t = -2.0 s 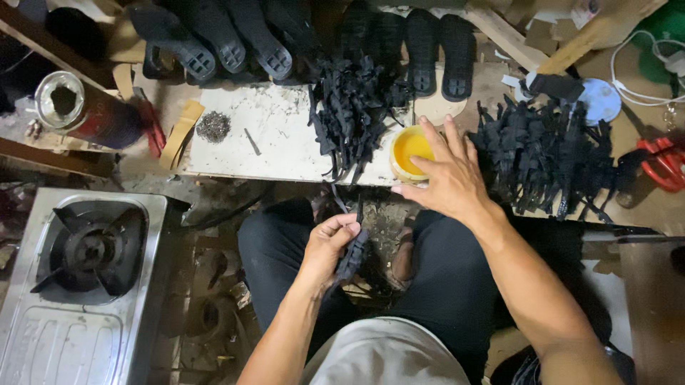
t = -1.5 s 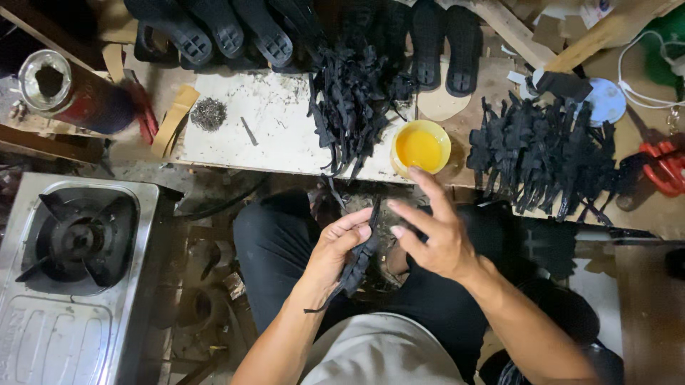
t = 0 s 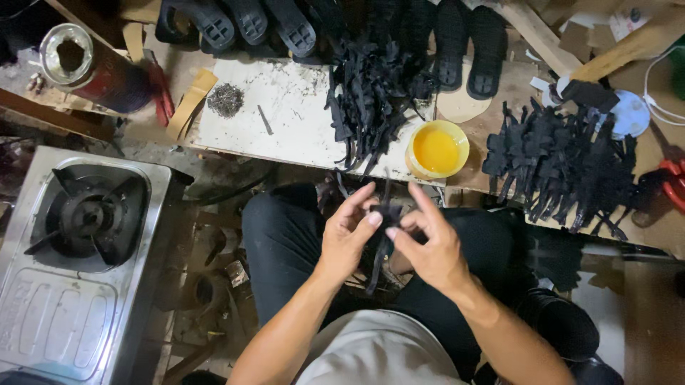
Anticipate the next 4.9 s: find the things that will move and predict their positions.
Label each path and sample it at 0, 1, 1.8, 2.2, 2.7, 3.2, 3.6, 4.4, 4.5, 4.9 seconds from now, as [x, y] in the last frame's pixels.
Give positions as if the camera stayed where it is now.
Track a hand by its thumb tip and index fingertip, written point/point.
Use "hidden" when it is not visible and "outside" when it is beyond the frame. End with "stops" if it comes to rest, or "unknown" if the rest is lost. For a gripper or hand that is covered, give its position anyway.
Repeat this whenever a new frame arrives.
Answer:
black sandal strap: [384, 222] [374, 185] [374, 177] [405, 214] [650, 171] [629, 166] stops
black sandal strap: hidden hidden hidden hidden hidden hidden hidden [323, 112] [317, 119] [272, 73]
left hand: [377, 220]/[375, 192] [378, 211]/[370, 221] [377, 202]/[380, 202] [398, 235]/[400, 236] [395, 257]/[397, 252] [384, 201]/[372, 219] [367, 91]/[345, 82] [314, 90]/[312, 90] [311, 82]/[304, 89] [259, 51]/[247, 35]
right hand: [392, 233]/[414, 184] [425, 203]/[431, 193] [410, 241]/[393, 238] [411, 233]/[429, 199] [643, 189]/outside [626, 225]/[655, 203] [563, 232]/[576, 213] [493, 223]/[497, 201] [478, 223]/[482, 201] [460, 230]/[463, 207]

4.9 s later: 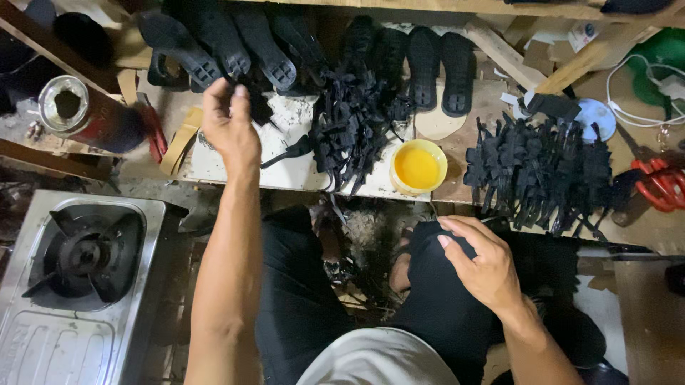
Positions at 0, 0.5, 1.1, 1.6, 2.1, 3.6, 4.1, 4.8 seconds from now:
black sandal strap: [257, 107] [351, 264] [358, 279] [359, 290] [372, 267] [351, 209] [354, 201] [367, 213]
left hand: [244, 89]/[232, 76] [356, 231]/[358, 227] [364, 246]/[378, 230] [366, 258]/[382, 234] [372, 248]/[366, 220] [356, 231]/[358, 230] [362, 223]/[363, 220] [370, 235]/[374, 221]
right hand: [443, 240]/[444, 218] [403, 205]/[414, 175] [391, 251]/[386, 225] [397, 244]/[380, 234] [380, 268]/[391, 220] [410, 203]/[423, 198] [401, 258]/[376, 250] [401, 248]/[397, 227]

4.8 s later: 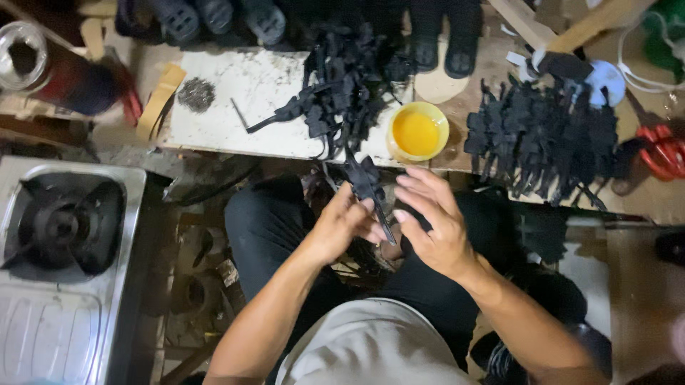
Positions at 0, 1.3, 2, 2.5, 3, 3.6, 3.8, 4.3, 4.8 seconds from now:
black sandal strap: [364, 180] [628, 144] stops
black sandal strap: [289, 111] [306, 114] [311, 132] [348, 242] [352, 253] [367, 264] [362, 270] [363, 232] [375, 208]
left hand: [369, 201]/[373, 187] [319, 117]/[314, 111] [317, 111]/[308, 99] [348, 213]/[349, 210] [354, 219]/[358, 203] [367, 226]/[374, 202] [366, 232]/[379, 203] [358, 209]/[356, 185] [375, 240]/[375, 240]
right hand: [402, 214]/[399, 191] [611, 194]/[632, 178] [534, 199]/[539, 181] [415, 176]/[427, 149] [411, 178]/[419, 175] [394, 215]/[374, 205] [395, 209]/[380, 199] [370, 240]/[380, 191] [381, 213]/[397, 168]

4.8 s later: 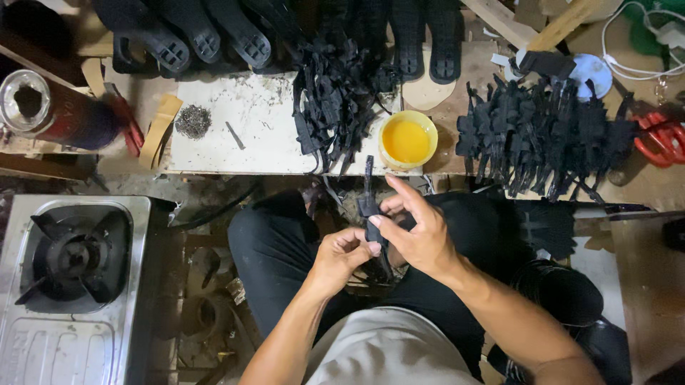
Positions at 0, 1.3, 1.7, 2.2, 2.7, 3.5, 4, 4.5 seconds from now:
black sandal strap: [371, 217] [333, 175] [320, 169] [376, 215] [620, 150] [616, 133] stops
black sandal strap: hidden hidden hidden hidden hidden [309, 127] [309, 132] [341, 244]
left hand: [375, 248]/[375, 248] [346, 202]/[349, 199] [335, 196]/[340, 194] [382, 240]/[388, 240] [375, 237]/[380, 231] [300, 110]/[294, 104] [294, 109]/[292, 105] [338, 228]/[341, 217]
right hand: [378, 221]/[389, 176] [380, 234]/[360, 222] [382, 233]/[362, 234] [387, 226]/[399, 184] [599, 150]/[655, 114] [444, 226]/[445, 208] [436, 227]/[436, 209] [396, 173]/[404, 142]

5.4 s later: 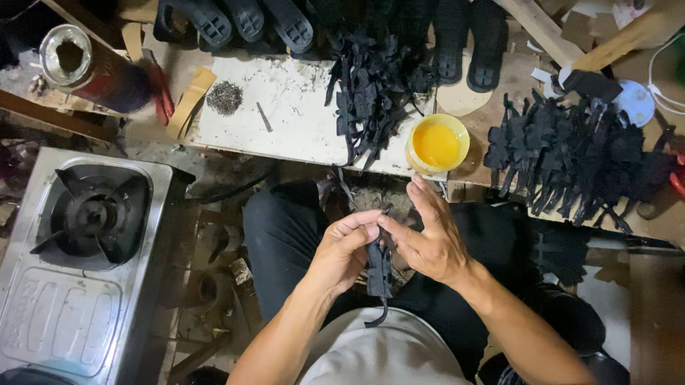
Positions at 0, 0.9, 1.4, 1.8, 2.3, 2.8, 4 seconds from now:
black sandal strap: [378, 272] [377, 242] [393, 222] [392, 218] [368, 194] [367, 183] [360, 174]
left hand: [373, 229]/[381, 215] [366, 213]/[366, 195] [390, 249]/[393, 247] [390, 247]/[390, 254] [373, 223]/[373, 230] [371, 210]/[376, 214] [363, 200]/[372, 198]
right hand: [400, 229]/[381, 218] [386, 247]/[394, 208] [403, 223]/[419, 187] [401, 216]/[414, 181] [434, 176]/[446, 164] [391, 247]/[380, 228] [406, 241]/[389, 233]

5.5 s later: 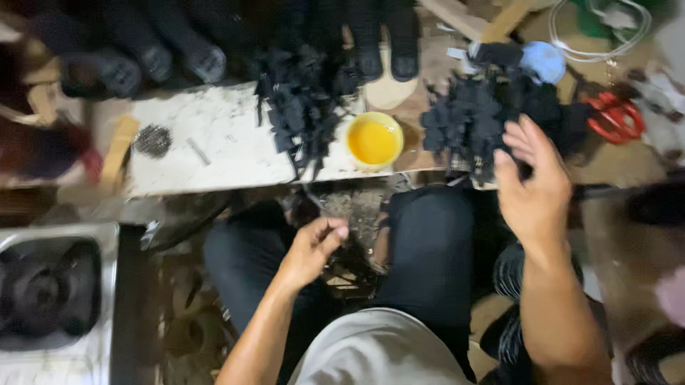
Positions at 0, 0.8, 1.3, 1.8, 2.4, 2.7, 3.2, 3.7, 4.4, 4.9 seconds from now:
black sandal strap: hidden [279, 125] [242, 135] [254, 174] [320, 254] [338, 260] [340, 268] [331, 257] [337, 213] [310, 198]
black sandal strap: hidden hidden [250, 119] [222, 102] stops
left hand: [345, 232]/[347, 229] [271, 101]/[258, 97] [225, 112]/[224, 112] [216, 145]/[219, 146] [307, 228]/[308, 215] [325, 232]/[326, 211] [328, 239]/[330, 212] [314, 233]/[312, 203] [348, 242]/[350, 246] [317, 223]/[317, 230]
right hand: [501, 157]/[523, 123] [437, 207]/[437, 187] [383, 193]/[380, 173] [379, 178]/[378, 158] [361, 166]/[373, 156] [345, 224]/[329, 202] [351, 218]/[325, 214] [343, 227]/[335, 196] [338, 217]/[346, 173] [365, 166]/[375, 154]

